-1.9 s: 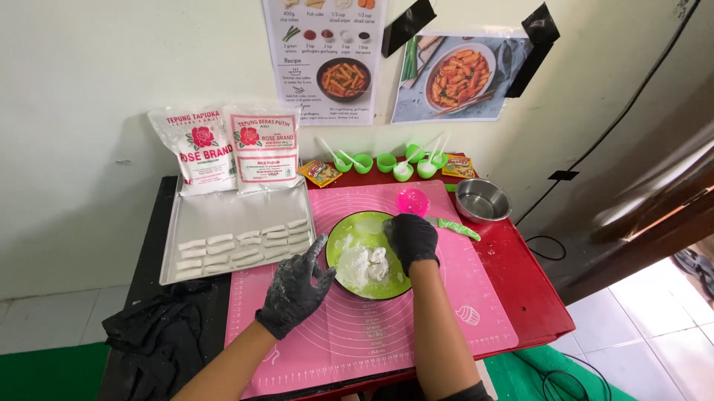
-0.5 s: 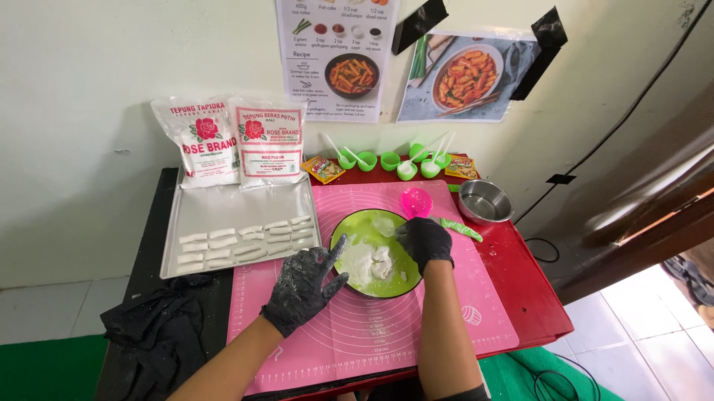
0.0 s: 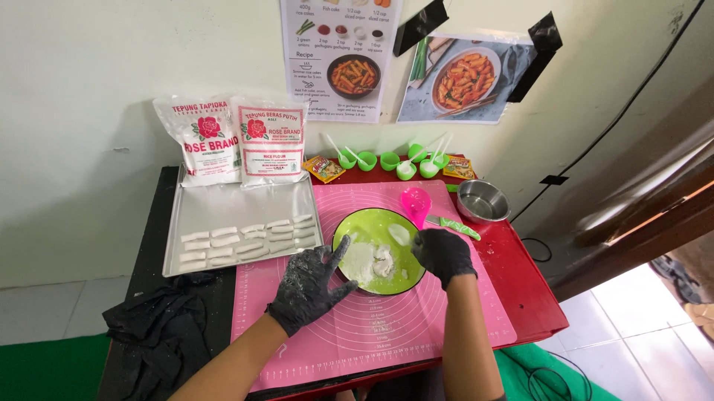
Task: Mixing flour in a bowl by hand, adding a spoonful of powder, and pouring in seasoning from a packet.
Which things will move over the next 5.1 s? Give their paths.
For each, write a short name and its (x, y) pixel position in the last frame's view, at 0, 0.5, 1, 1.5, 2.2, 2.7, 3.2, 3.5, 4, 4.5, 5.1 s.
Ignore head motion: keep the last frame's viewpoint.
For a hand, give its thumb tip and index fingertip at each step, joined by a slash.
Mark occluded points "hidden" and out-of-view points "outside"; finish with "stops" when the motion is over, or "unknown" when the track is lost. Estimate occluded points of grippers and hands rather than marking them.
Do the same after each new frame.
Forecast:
clear plastic spoon: (403, 236) (390, 254) (395, 260) (388, 267) (370, 278) (367, 273) (392, 251) (367, 257) (371, 244) (374, 238) (379, 234)
left hand: (356, 285)/(350, 239) (361, 293)/(344, 237) (358, 295)/(345, 238) (363, 300)/(353, 247) (360, 299)/(348, 244) (361, 299)/(348, 243) (360, 298)/(348, 241) (362, 297)/(346, 237) (357, 297)/(344, 238) (360, 295)/(348, 242) (318, 244)/(297, 208)
right hand: (411, 246)/(412, 242) (405, 265)/(406, 264) (408, 271)/(410, 267) (406, 273)/(410, 267) (385, 273)/(389, 266) (387, 278)/(387, 269) (411, 261)/(409, 253) (388, 262)/(385, 254) (400, 255)/(399, 247) (402, 240)/(394, 230) (388, 213)/(385, 199)

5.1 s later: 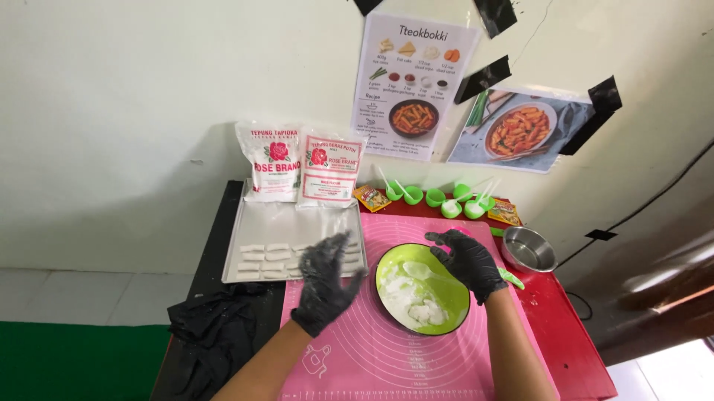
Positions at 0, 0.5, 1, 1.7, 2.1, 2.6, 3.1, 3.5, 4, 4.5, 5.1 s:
Rose Brand tapioca flour bag: (273, 162) (273, 162) (263, 160) (268, 154) (251, 147) (298, 157) (407, 181) (477, 199) (492, 221) (471, 239) (461, 242)
left hand: (364, 269)/(351, 233) (253, 181)/(244, 177) (249, 149)/(236, 158) (244, 143)/(244, 155) (222, 138)/(223, 144) (254, 132)/(254, 144) (372, 152)/(378, 166) (447, 182)/(439, 184) (467, 230)/(452, 224) (455, 231)/(455, 234) (432, 229)/(447, 223)
right hand: (431, 248)/(429, 235) (454, 235)/(448, 223) (447, 238)/(439, 229) (444, 241)/(436, 234) (438, 254)/(436, 244) (430, 281)/(431, 269) (414, 275)/(414, 250) (483, 233)/(458, 214) (521, 228)/(494, 214) (499, 233)/(485, 235) (505, 234)/(496, 241)

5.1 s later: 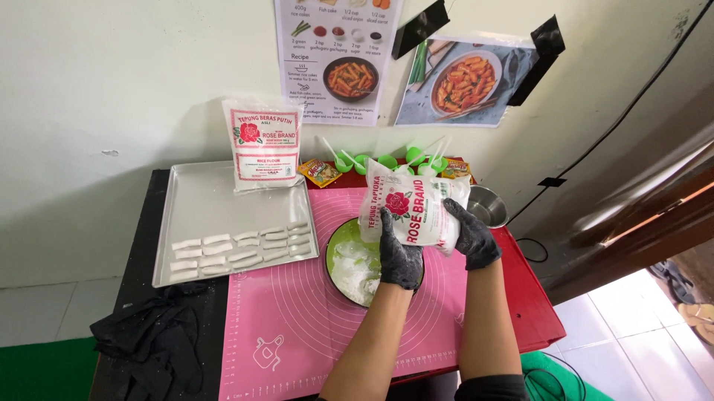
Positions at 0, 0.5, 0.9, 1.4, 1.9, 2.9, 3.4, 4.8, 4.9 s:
Rose Brand tapioca flour bag: (413, 209) (408, 211) (404, 209) (398, 212) (399, 212) (395, 213) (401, 210) stops
left hand: (378, 201)/(395, 192) (382, 198)/(391, 193) (376, 200)/(386, 197) (374, 200)/(388, 202) (376, 197)/(387, 200) (361, 202)/(382, 205) (367, 200)/(385, 204) (355, 209)/(374, 207) (355, 207)/(374, 206)
right hand: (460, 194)/(452, 202) (443, 197)/(442, 202) (427, 193)/(428, 195) (419, 194)/(423, 192) (417, 195)/(423, 192) (414, 200)/(418, 193) (421, 197)/(426, 187) stops

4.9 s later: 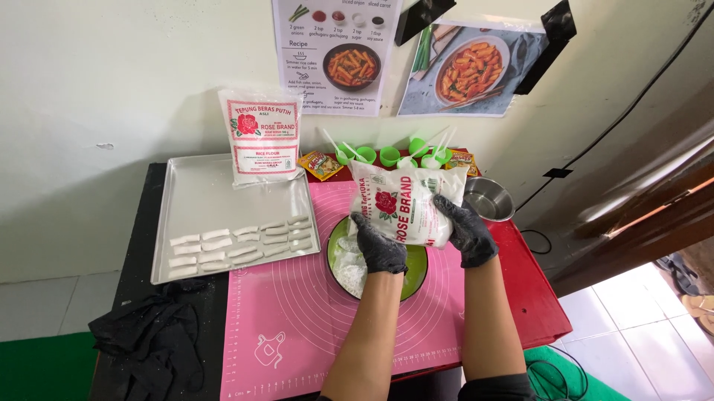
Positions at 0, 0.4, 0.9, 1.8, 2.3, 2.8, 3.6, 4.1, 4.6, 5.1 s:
left hand: (355, 202)/(375, 200) (341, 216)/(364, 197) (370, 197)/(388, 197) (372, 186)/(388, 192) (368, 192)/(388, 193) (366, 192)/(389, 192) (347, 219)/(371, 201) (352, 206)/(375, 203) (343, 203)/(361, 204) (347, 198)/(376, 197)
right hand: (429, 189)/(431, 183) (428, 189)/(432, 184) (428, 191)/(432, 184) (423, 191)/(428, 179) (423, 192)/(429, 178) (423, 193)/(431, 179) (416, 196)/(423, 178) (419, 200)/(429, 177) stops

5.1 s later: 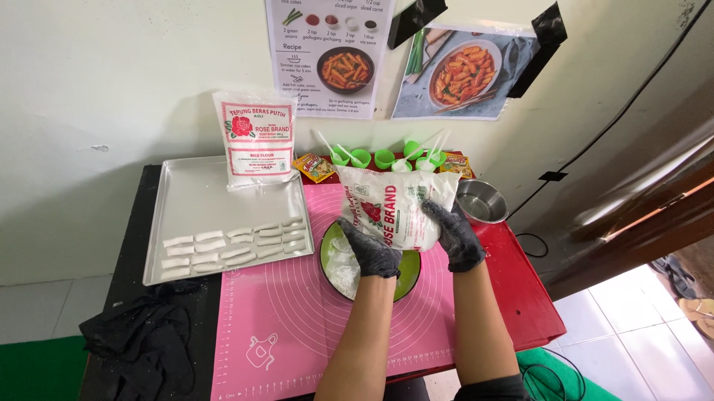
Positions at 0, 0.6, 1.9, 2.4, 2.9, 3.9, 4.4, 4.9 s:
left hand: (339, 199)/(369, 199) (343, 205)/(367, 194) (357, 199)/(378, 195) (357, 193)/(381, 196) (354, 203)/(374, 197) (333, 211)/(359, 193) (346, 211)/(369, 199) (356, 209)/(386, 192)

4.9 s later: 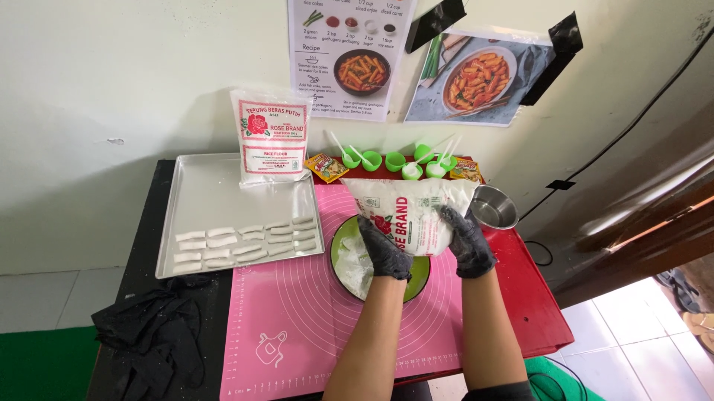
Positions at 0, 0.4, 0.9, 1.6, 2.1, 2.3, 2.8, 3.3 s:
left hand: (369, 211)/(399, 195) (348, 210)/(381, 201) (350, 218)/(376, 198) (366, 207)/(392, 193) (374, 196)/(395, 197) (366, 204)/(393, 194) (362, 191)/(392, 195) (367, 207)/(397, 207)
right hand: (438, 203)/(443, 184) (430, 201)/(435, 185) (438, 196)/(440, 182) (451, 195)/(451, 182) (450, 191)/(446, 180) (452, 190)/(446, 180) (445, 191)/(441, 183) (442, 195)/(441, 182)

